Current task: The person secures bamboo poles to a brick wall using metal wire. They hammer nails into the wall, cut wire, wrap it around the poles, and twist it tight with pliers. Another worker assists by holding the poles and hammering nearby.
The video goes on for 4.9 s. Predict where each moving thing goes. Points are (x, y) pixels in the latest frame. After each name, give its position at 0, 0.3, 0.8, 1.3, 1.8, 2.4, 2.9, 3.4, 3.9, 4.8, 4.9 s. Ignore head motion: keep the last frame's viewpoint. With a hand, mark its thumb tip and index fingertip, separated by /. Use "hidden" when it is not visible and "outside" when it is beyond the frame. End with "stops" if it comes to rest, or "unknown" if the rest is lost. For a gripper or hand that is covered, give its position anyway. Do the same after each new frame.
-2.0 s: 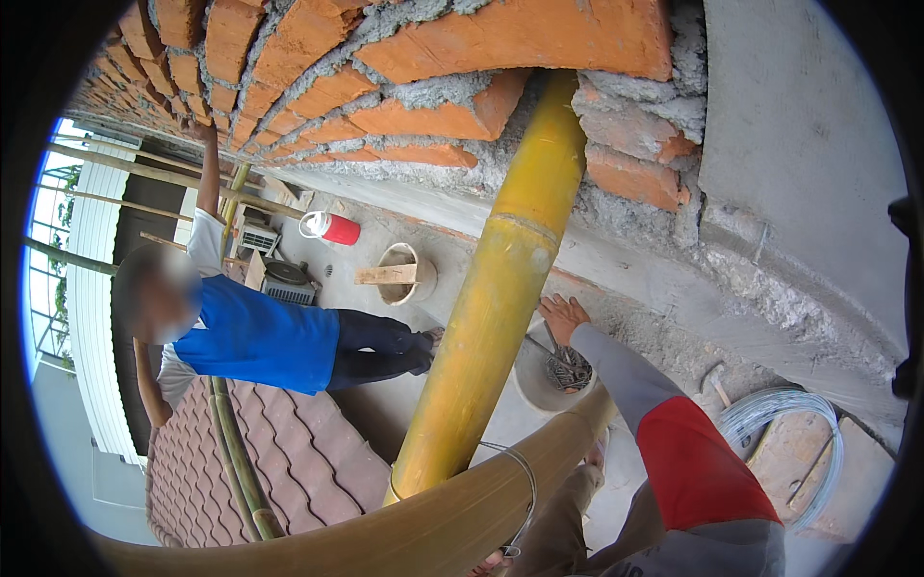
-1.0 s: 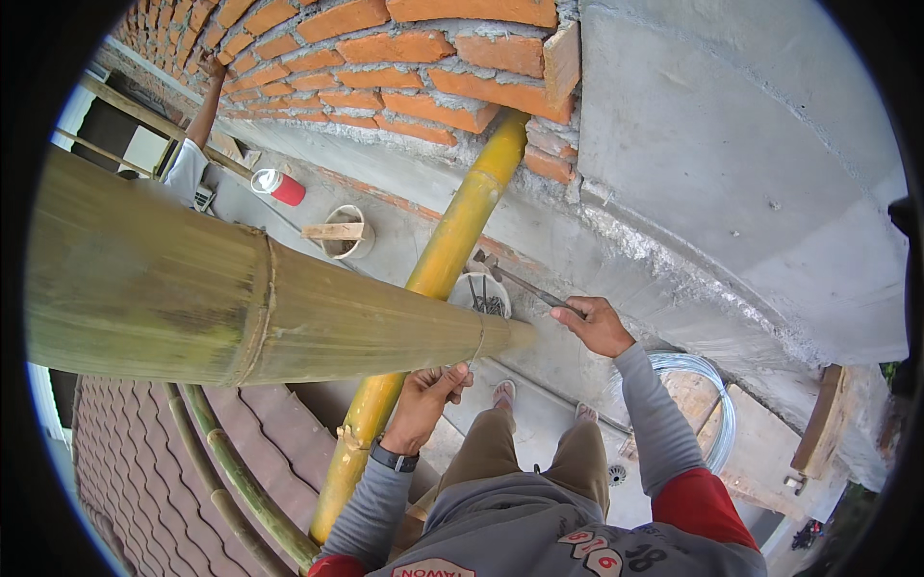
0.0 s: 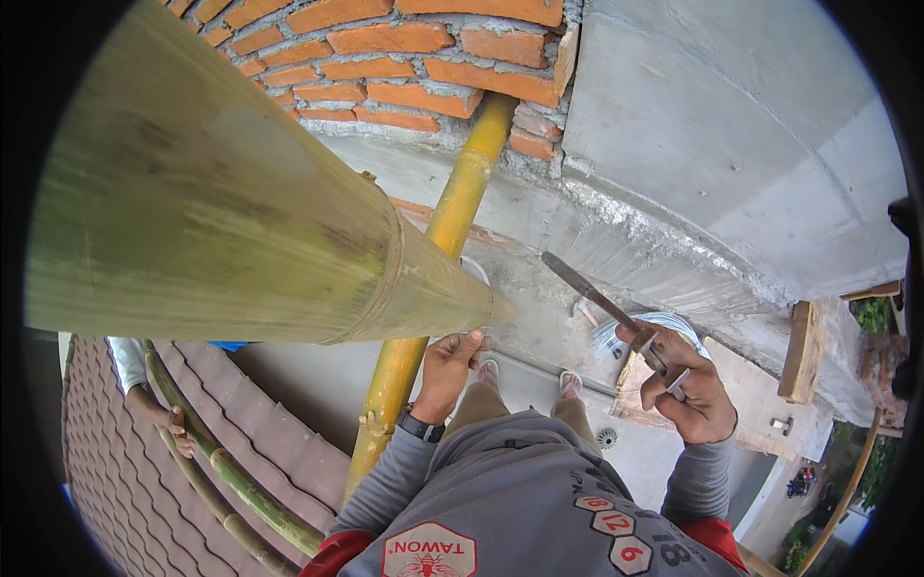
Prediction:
long steel pincers: (632, 332) (499, 312) (578, 342) (521, 363) (519, 365) (529, 370) (545, 361) (523, 299) (518, 317) (517, 333) (518, 333)
silver tie wire: (487, 320) (488, 317) (490, 311) (491, 311) (490, 311) (471, 334) (468, 337) (488, 327) stops
left hand: (478, 333)/(486, 345) (477, 329)/(486, 336) (476, 332)/(485, 344) (477, 335)/(482, 341) (474, 340)/(477, 356) (426, 345)/(434, 351) (458, 334)/(460, 334) (449, 335)/(453, 336) (460, 338)/(474, 341) (467, 336)/(475, 335) (467, 337)/(477, 332)
right hand: (663, 400)/(652, 402) (560, 372)/(545, 370) (586, 377)/(565, 369) (532, 383)/(524, 374) (504, 384)/(527, 383) (516, 390)/(528, 383) (530, 356)/(527, 354) (490, 293)/(490, 290) (487, 316)/(485, 299) (490, 326)/(492, 314) (490, 325)/(491, 311)

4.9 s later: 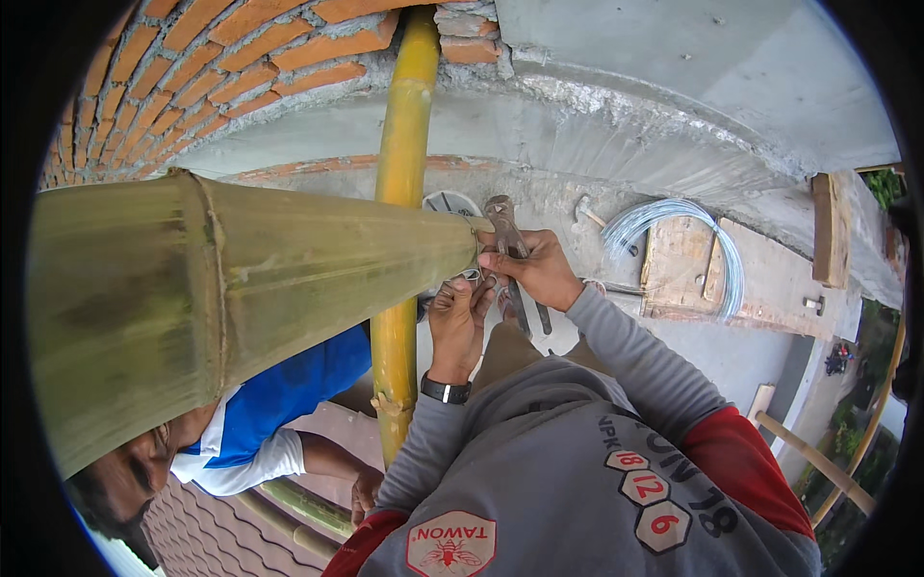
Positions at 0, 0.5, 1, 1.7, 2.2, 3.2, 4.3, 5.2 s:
long steel pincers: (515, 260) (512, 259) (526, 301) (507, 298) (532, 305) (551, 305) (533, 276) (547, 305)
left hand: (460, 280)/(471, 270) (458, 282)/(474, 277) (456, 282)/(471, 282) (458, 280)/(474, 284) (463, 280)/(473, 285) (454, 286)/(465, 276) (458, 279)/(478, 264) (514, 259)/(536, 280)
right hand: (481, 260)/(479, 243) (474, 265)/(478, 232) (514, 304)/(521, 298) (507, 315)/(518, 306) (510, 325)/(533, 309) (525, 302)/(518, 323) (545, 309)/(561, 282) (593, 353)/(582, 337)

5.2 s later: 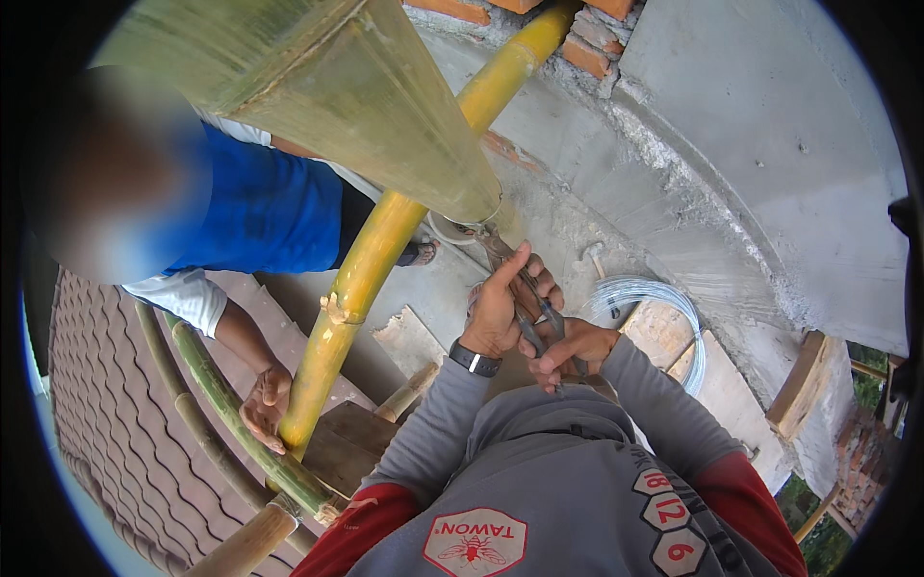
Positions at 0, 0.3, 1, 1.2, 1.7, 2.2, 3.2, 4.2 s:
long steel pincers: (528, 300) (559, 281) (552, 194) (557, 235) (532, 298) (529, 267) (530, 291) (558, 257)
silver tie wire: (474, 225) (475, 221) (463, 211) (460, 210) (455, 214) (481, 216) (481, 205) (476, 206)
silver tie wire: hidden hidden hidden hidden hidden hidden (636, 297) (579, 333)
left hand: (524, 242)/(533, 271) (544, 218)/(543, 248) (569, 161)/(572, 169) (565, 205)/(578, 206) (548, 234)/(544, 257) (546, 241)/(532, 253) (548, 312)/(526, 269) (560, 280)/(542, 264)
right hand: (546, 366)/(542, 349) (604, 314)/(613, 272) (640, 195)/(613, 171) (629, 270)/(618, 248) (550, 354)/(541, 334) (550, 344)/(561, 328) (556, 347)/(553, 312) (584, 349)/(592, 341)

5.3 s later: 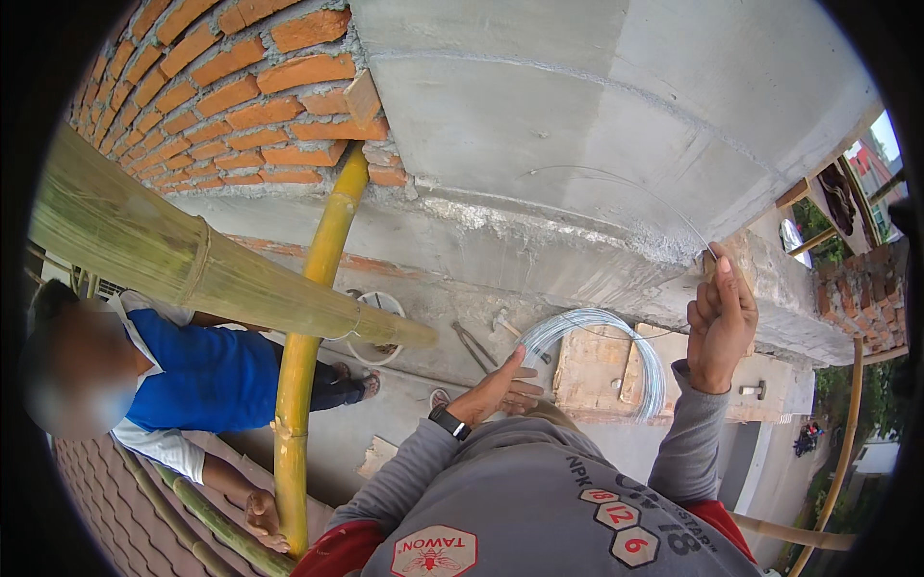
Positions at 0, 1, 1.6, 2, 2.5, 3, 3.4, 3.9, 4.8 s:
silver tie wire: (664, 205) (508, 337) (515, 340) (484, 326) (478, 297) (461, 293) (501, 319) (373, 216) (335, 272)
left hand: (517, 346)/(528, 368) (467, 252)/(495, 253) (464, 263)/(486, 287) (384, 224)/(412, 235) (341, 213)/(377, 213) (315, 203)/(346, 202) (422, 269)/(452, 270) (352, 356)/(372, 352) (349, 355)/(348, 348)
right hand: (726, 262)/(709, 246) (571, 413)/(563, 397) (574, 405)/(566, 392) (597, 406)/(617, 385) (593, 396)/(586, 390) (593, 405)/(585, 408) (553, 372)/(547, 372) (494, 290)/(488, 276) (338, 258)/(336, 260)

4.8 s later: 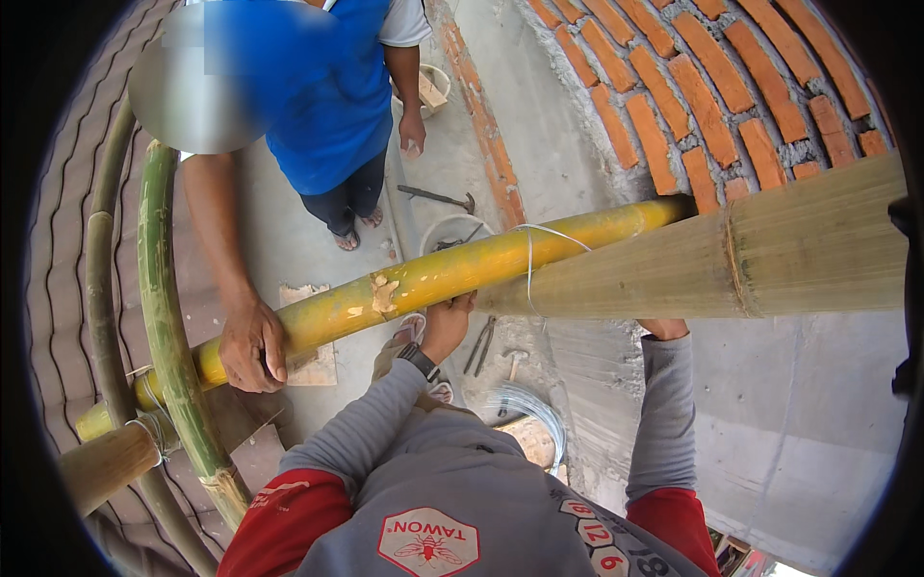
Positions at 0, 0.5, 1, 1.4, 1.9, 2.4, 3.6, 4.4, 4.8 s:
silver tie wire: (556, 234) (519, 312) (548, 315) (543, 310) (546, 308) (543, 306) (534, 294) (546, 297) (546, 297)
left hand: (469, 283)/(473, 275) (522, 324)/(527, 324) (542, 315)/(549, 308) (544, 312)/(551, 306) (545, 306)/(555, 291) (540, 306)/(553, 297) (511, 305)/(547, 258) (516, 310)/(545, 244) (512, 302)/(538, 232)
right hand: (610, 269)/(599, 259) (590, 297)/(589, 285) (572, 296)/(570, 287) (563, 303)/(562, 289) (571, 307)/(570, 296) (567, 302)/(567, 300) (544, 291)/(542, 295) (496, 346)/(503, 346) (465, 357)/(476, 347)

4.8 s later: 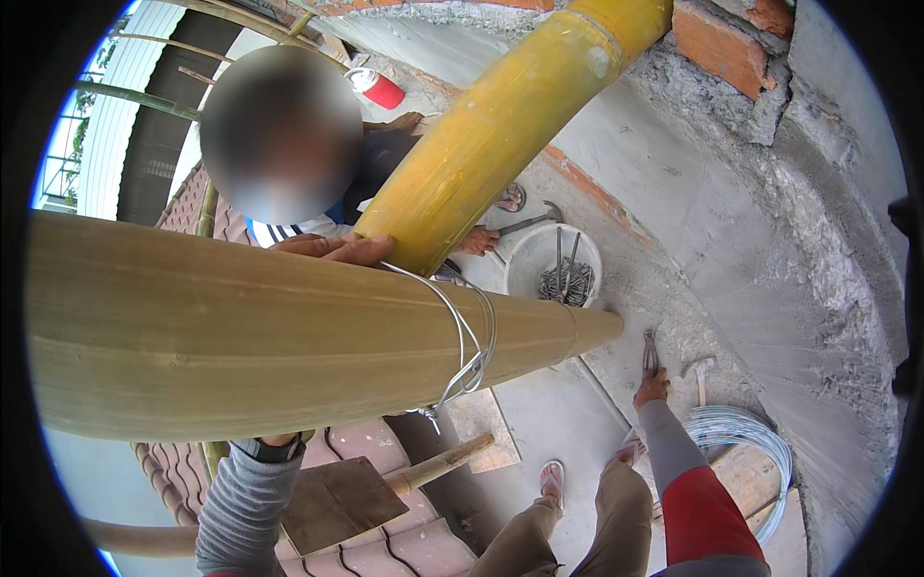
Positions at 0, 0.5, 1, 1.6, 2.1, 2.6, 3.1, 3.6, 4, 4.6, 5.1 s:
long steel pincers: (651, 361) (668, 411) (722, 337) (720, 310) (721, 312) (666, 432) (689, 394) (666, 457) (647, 471) (628, 507) (666, 461)
silver tie wire: (488, 332) (488, 332) (488, 332) (515, 349) (514, 350) (525, 340) (525, 348) (525, 347) (413, 399) (489, 369) (506, 359)
left hand: (412, 381)/(359, 244) (439, 383)/(416, 271) (447, 388)/(430, 274) (446, 381)/(411, 249) (448, 374)/(413, 243) (446, 377)/(412, 244) (445, 377)/(403, 239) (444, 373)/(411, 243) (444, 372)/(406, 239) stops
right hand: (643, 391)/(653, 373) (684, 451)/(676, 417) (761, 353)/(703, 240) (765, 334)/(714, 251) (775, 337)/(762, 298) (703, 509)/(708, 464) (700, 464)/(784, 404) (674, 553)/(729, 480) outside/(856, 468) (682, 501)/(650, 565) (684, 548)/(770, 489)

